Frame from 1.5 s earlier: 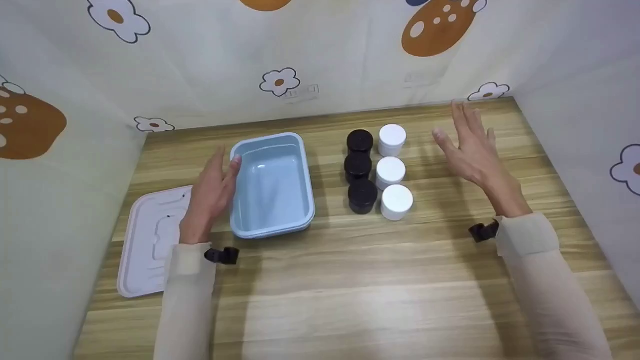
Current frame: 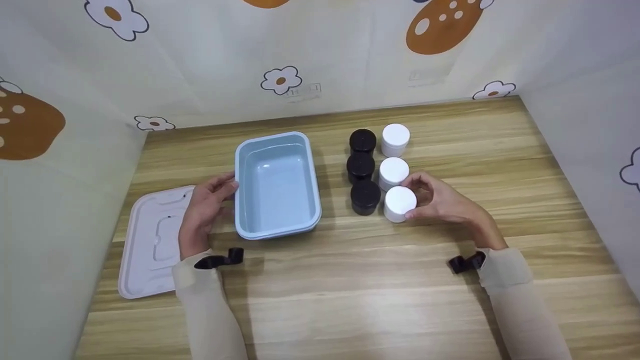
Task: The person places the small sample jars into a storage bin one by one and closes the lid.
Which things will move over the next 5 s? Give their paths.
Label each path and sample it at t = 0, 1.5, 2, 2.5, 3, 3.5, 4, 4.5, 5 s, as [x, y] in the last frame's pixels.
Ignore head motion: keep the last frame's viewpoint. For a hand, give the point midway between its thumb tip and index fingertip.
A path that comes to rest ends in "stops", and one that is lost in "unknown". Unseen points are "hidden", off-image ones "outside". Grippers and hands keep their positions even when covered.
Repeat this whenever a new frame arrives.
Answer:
white sample jar: [400, 204] [398, 205] [395, 207] [391, 206] [381, 203] [368, 191] [353, 170] [336, 157] [309, 146]
right hand: [400, 203] [393, 208] [392, 209] [389, 207] [378, 202] [363, 190] [348, 168] [331, 156] [304, 146]

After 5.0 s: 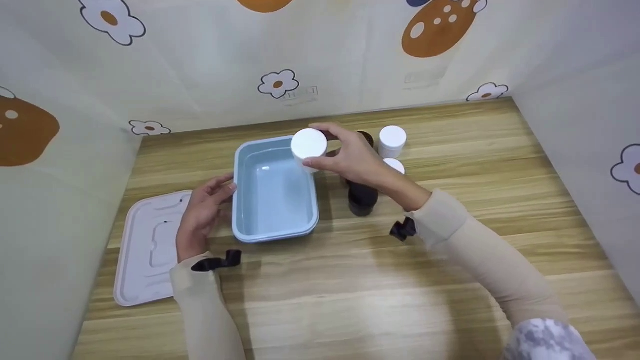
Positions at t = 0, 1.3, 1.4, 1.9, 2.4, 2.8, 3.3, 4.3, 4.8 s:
white sample jar: [309, 149] [262, 144] [261, 147] [254, 151] [258, 159] [259, 164] [264, 168] stops
right hand: [303, 148] [254, 143] [255, 144] [247, 149] [251, 160] [252, 166] [259, 171] [261, 161] [266, 165]

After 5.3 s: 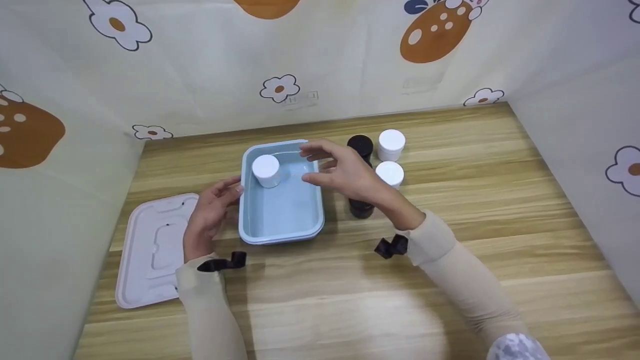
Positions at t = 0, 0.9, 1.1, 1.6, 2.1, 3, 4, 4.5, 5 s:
white sample jar: [390, 175] [390, 175] [390, 175] [390, 175] [390, 175] [388, 177] [392, 157] [387, 150] [361, 147]
right hand: [298, 166] [362, 160] [373, 156] [400, 157] [392, 171] [386, 179] [390, 159] [384, 151] [357, 149]

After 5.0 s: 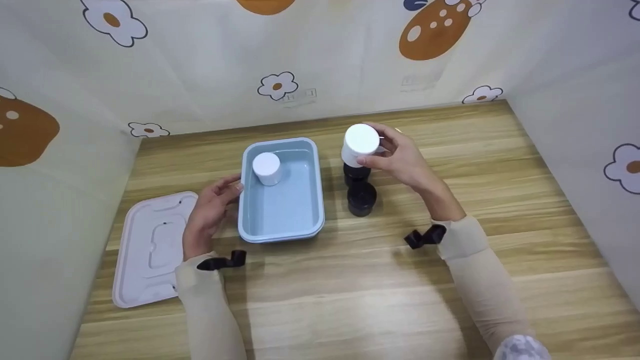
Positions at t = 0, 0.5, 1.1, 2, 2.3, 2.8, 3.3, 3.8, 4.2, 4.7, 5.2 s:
white sample jar: [360, 145] [322, 150] [289, 165] [268, 186] [266, 191] stops
right hand: [356, 146] [318, 153] [285, 169] [266, 189] [265, 195] [268, 193] [272, 187] [273, 183] [280, 173] [312, 148] [354, 130]

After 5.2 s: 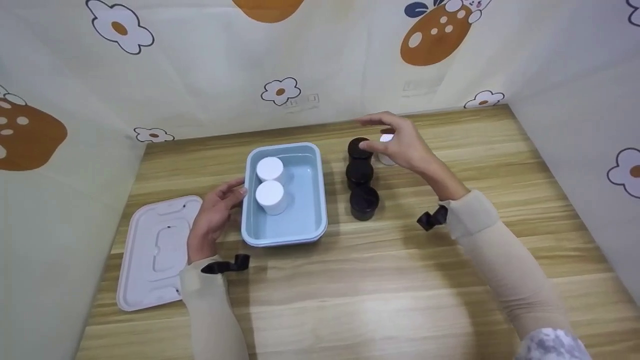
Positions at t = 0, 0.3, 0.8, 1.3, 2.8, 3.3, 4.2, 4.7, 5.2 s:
white sample jar: [387, 148] [387, 148] [387, 148] [391, 147] [397, 137] [384, 139] [326, 167] [298, 185] [279, 206]
right hand: [356, 135] [375, 133] [385, 143] [388, 145] [392, 136] [378, 138] [320, 169] [292, 187] [275, 209]

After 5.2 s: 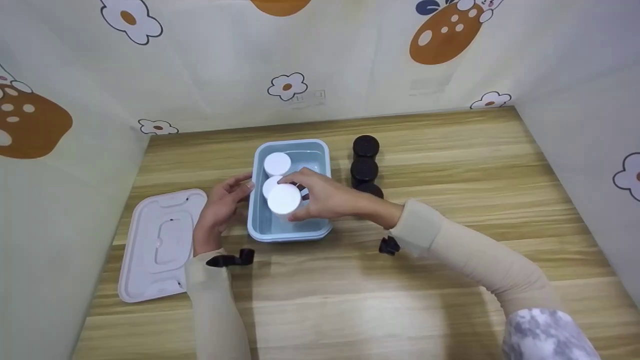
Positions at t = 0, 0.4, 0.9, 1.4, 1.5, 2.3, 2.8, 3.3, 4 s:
white sample jar: [285, 201] [278, 209] [273, 215] [273, 218] stops
right hand: [280, 204] [274, 213] [269, 220] [268, 221] [269, 221] [282, 214] [298, 203] [321, 179] [362, 133]

